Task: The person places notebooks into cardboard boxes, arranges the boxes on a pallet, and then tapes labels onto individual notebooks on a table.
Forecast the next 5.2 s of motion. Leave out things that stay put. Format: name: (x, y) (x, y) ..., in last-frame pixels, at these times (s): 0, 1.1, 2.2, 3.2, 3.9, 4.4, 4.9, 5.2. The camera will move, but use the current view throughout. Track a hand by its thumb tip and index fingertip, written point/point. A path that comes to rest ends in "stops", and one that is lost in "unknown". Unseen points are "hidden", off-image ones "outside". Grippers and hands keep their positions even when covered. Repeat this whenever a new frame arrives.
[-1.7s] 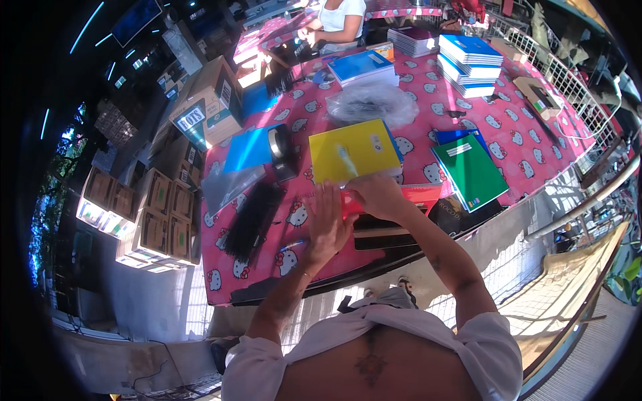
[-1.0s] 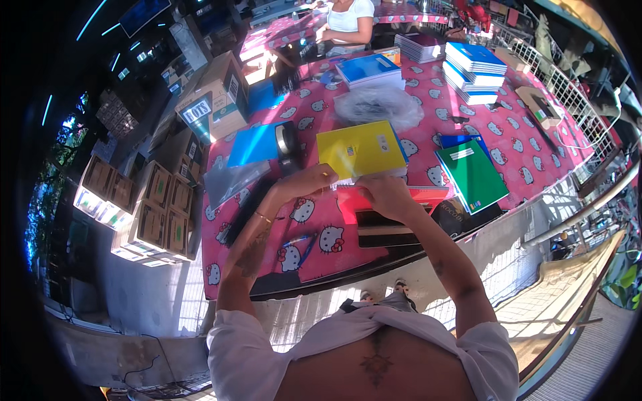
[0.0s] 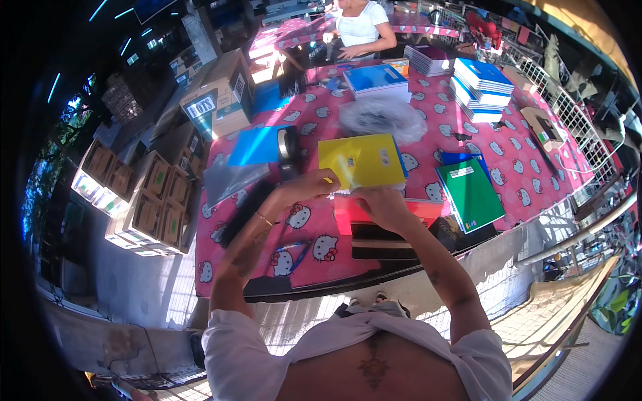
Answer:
left hand: (334, 188)/(337, 193) (351, 209)/(345, 188) (383, 232)/(360, 204) (396, 236)/(375, 207) (397, 212)/(378, 180) (413, 214)/(394, 180) (430, 216)/(419, 180) (431, 241)/(420, 205)
right hand: (359, 202)/(355, 196) (382, 207)/(383, 197) (376, 207)/(378, 197) (413, 213)/(405, 200) (410, 213)/(403, 199) (409, 216)/(401, 203) (413, 213)/(406, 200) (413, 215)/(410, 199)

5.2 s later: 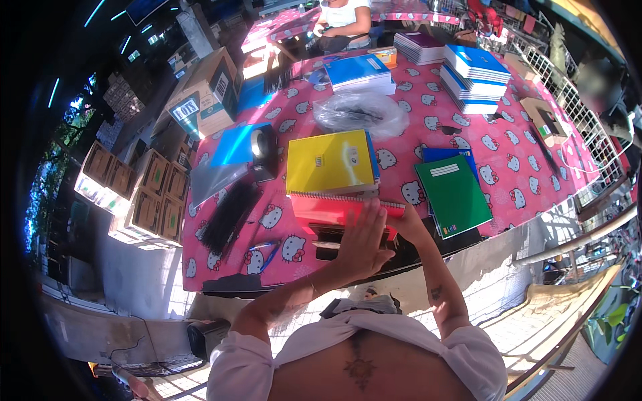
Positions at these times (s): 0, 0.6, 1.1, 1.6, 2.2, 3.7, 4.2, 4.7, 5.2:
red spiral notebook: (343, 214) (361, 238) (352, 222) (360, 222) (489, 146) (461, 200) stops
yellow notebook: (329, 161) (329, 161) (329, 161) (329, 161) (329, 161) (313, 154) (383, 199) (342, 216) (344, 221)
black binding stand: (341, 246) (364, 258) (354, 242) stops
blue-handled pliers: (267, 253) (282, 254) (301, 256) (291, 231) hidden (266, 256) stops
left hand: (392, 251)/(382, 212) (280, 253)/(275, 236) (289, 243)/(300, 235) (291, 234)/(292, 221) (327, 189)/(329, 178) (287, 165)/(293, 147) (340, 204)/(341, 193) (321, 227)/(313, 214) (260, 202)/(255, 198)
right hand: (379, 219)/(377, 203) (344, 269)/(342, 255) (313, 213)/(311, 208) (319, 215)/(317, 206) (501, 143)/(496, 135) (366, 176)/(360, 154) (418, 208)/(419, 193) (371, 234)/(386, 210) (412, 207)/(430, 182)

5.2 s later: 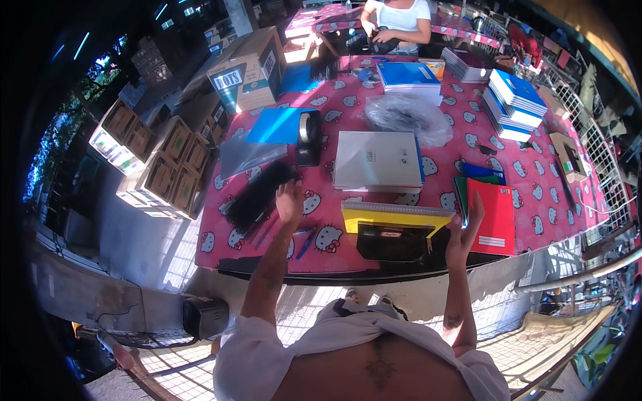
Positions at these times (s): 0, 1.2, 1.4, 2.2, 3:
black spiral coil: hidden (344, 199) (346, 197) (356, 196) (363, 197)
left hand: (301, 185)/(296, 180) (344, 207)/(342, 199) (343, 203)/(343, 195) (351, 204)/(354, 192) (359, 206)/(356, 198)
right hand: (464, 215)/(479, 195) (360, 203)/(358, 195) (360, 206)/(356, 197) (362, 208)/(361, 200) (383, 207)/(378, 199)

